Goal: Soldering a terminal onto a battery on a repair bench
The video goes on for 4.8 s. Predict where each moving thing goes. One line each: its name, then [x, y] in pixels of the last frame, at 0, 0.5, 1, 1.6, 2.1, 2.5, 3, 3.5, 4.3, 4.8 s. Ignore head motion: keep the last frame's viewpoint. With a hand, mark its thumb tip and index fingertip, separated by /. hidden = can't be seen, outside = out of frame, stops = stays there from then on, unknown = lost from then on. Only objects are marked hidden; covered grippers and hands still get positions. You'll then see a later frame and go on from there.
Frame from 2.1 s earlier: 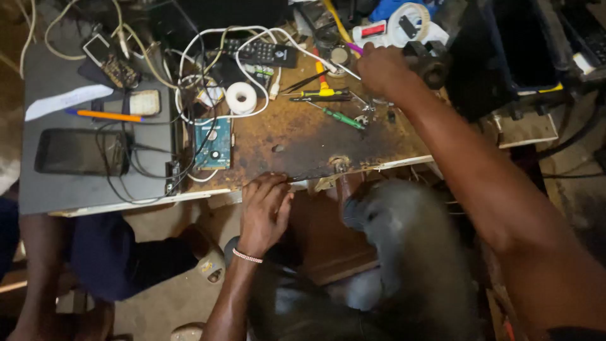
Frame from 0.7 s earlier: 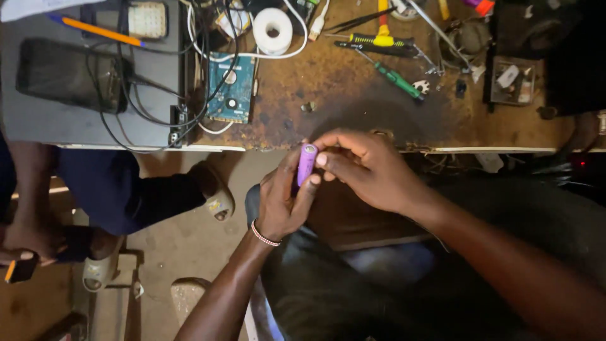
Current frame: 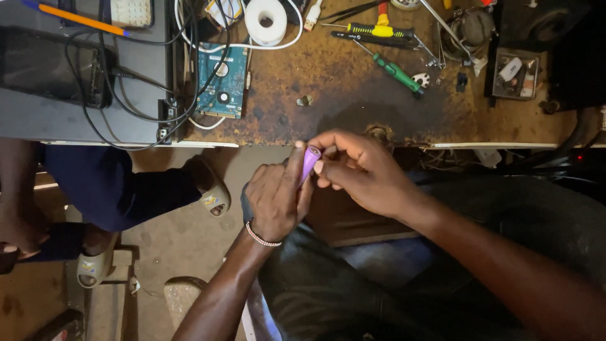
purple cylindrical battery: [309, 163] [314, 165] [314, 171] [301, 170] [278, 160] [285, 167] [293, 176] [300, 183] [312, 180] [306, 176]
left hand: [304, 171]/[304, 147] [311, 175]/[310, 148] [313, 179]/[306, 149] [307, 184]/[297, 141] [288, 171]/[290, 154] [292, 175]/[295, 164] [299, 183]/[306, 173] [308, 192]/[307, 174] [315, 183]/[306, 163] [311, 180]/[306, 162]
right hand: [318, 169]/[307, 155] [321, 168]/[309, 155] [322, 163]/[310, 160] [318, 160]/[304, 156] [333, 137]/[306, 130] [440, 65]/[402, 40] [335, 160]/[323, 150] [308, 186]/[309, 179] [328, 181]/[315, 171] [320, 172]/[310, 167]

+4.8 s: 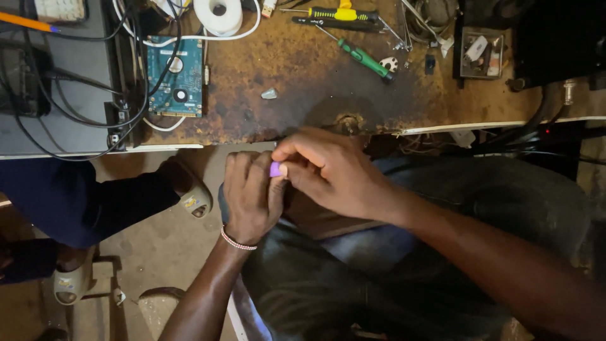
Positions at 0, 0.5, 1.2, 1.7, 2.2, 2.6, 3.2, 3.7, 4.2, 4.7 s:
purple cylindrical battery: [276, 170] [273, 166] [268, 173] [270, 157] [277, 159] [276, 164] [275, 167] [272, 164] stops
left hand: [282, 174]/[276, 155] [283, 167]/[274, 150] [280, 181]/[273, 160] [277, 163]/[282, 163] [281, 164]/[286, 149] [282, 167]/[282, 151] [285, 169]/[284, 157] [280, 172]/[285, 145] [278, 174]/[286, 150] [279, 172]/[282, 145]
right hand: [287, 165]/[277, 161] [276, 167]/[274, 155] [281, 164]/[268, 168] [281, 158]/[274, 147] [286, 159]/[287, 155] [291, 170]/[285, 158] [290, 168]/[287, 157] [285, 164]/[265, 152] [285, 162]/[261, 155] [284, 163]/[264, 144]

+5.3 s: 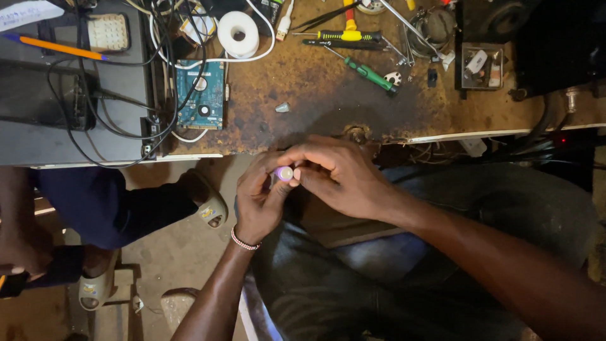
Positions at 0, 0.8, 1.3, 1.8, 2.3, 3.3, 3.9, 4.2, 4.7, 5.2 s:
left hand: [298, 178]/[293, 159] [300, 180]/[299, 173] [302, 180]/[301, 172] [296, 177]/[296, 153] [297, 174]/[291, 159] [295, 175]/[293, 163] [290, 174]/[294, 160] [290, 173]/[293, 160] [290, 172]/[288, 162] [283, 177]/[291, 158]
right hand: [297, 168]/[279, 158] [300, 178]/[292, 176] [292, 180]/[299, 171] [297, 173]/[287, 163] [298, 171]/[289, 159] [297, 171]/[287, 162] [291, 176]/[280, 162] [290, 175]/[281, 161] [288, 173]/[285, 168] [291, 159]/[283, 150]

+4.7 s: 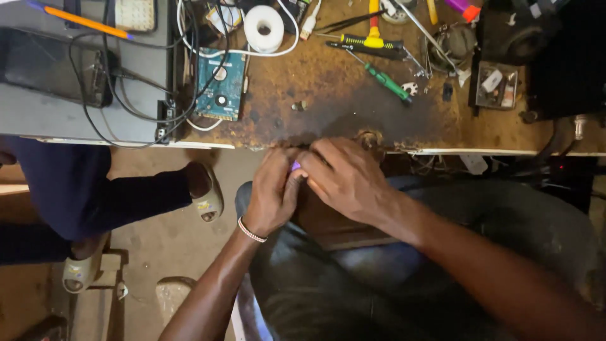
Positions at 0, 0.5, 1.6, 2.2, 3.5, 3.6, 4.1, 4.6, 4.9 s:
purple cylindrical battery: [296, 166] [299, 163] [296, 165] [288, 165] [263, 160] [269, 162] [284, 168] [292, 162] [296, 166]
left hand: [307, 168]/[305, 158] [300, 172]/[309, 154] [295, 169]/[310, 158] [294, 164]/[300, 175] [271, 163]/[274, 158] [278, 167]/[276, 163] [294, 175]/[290, 148] [302, 169]/[295, 147] [307, 174]/[300, 148]
right hand: [304, 169]/[302, 164] [309, 155]/[302, 146] [299, 175]/[296, 157] outside outside outside outside outside outside

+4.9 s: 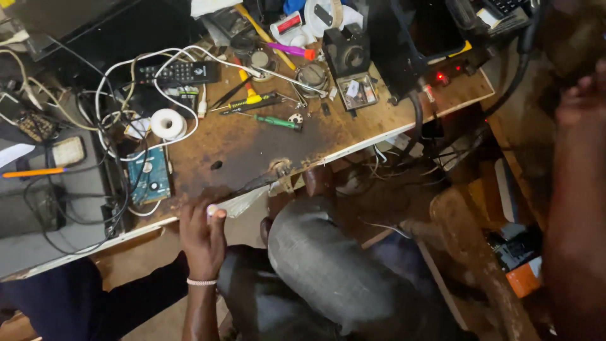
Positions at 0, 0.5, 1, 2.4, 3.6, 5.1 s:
purple cylindrical battery: [212, 210] [220, 209] [210, 208] [201, 184] stops
black-handled soldering iron: hidden [493, 149] [405, 74] [264, 145] [268, 153] [270, 159]
left hand: [219, 213]/[215, 196] [226, 210]/[223, 200] [218, 212]/[214, 198] [214, 185]/[203, 171] [200, 184]/[201, 174] [204, 183]/[203, 175]
right hand: outside/[603, 67] [504, 158]/[498, 135] [414, 83]/[404, 40] [259, 141]/[268, 133] [261, 154]/[267, 145] [260, 161]/[265, 150]

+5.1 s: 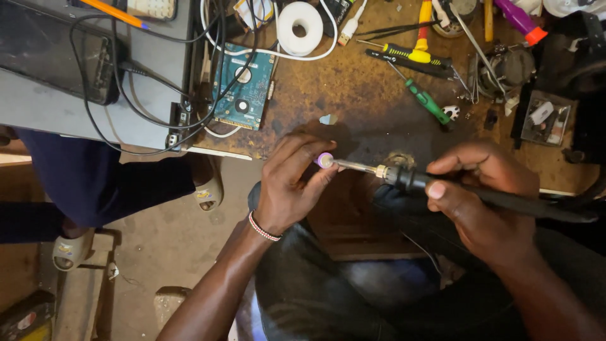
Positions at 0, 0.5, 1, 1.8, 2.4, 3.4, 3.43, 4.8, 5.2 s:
purple cylindrical battery: [325, 160] [320, 160] [317, 160] [289, 148] [301, 153] [328, 170] [328, 171] [319, 160] [322, 162]
black-handled soldering iron: [445, 188] [442, 180] [436, 180] [440, 196] [440, 182] [437, 197] [437, 197] [435, 206] [430, 208]
left hand: [336, 165]/[333, 147] [340, 171]/[329, 145] [338, 169]/[327, 145] [270, 140]/[298, 114] [305, 148]/[314, 118] [349, 173]/[348, 151] [347, 172]/[344, 148] [336, 160]/[331, 140] [338, 162]/[334, 144]
right hand: [431, 183]/[438, 167] [445, 177]/[445, 157] [439, 183]/[433, 162] [462, 213]/[440, 175] [459, 192]/[436, 162] [441, 204]/[431, 179] [442, 204]/[432, 178] [426, 207]/[391, 183] [414, 217]/[391, 192]

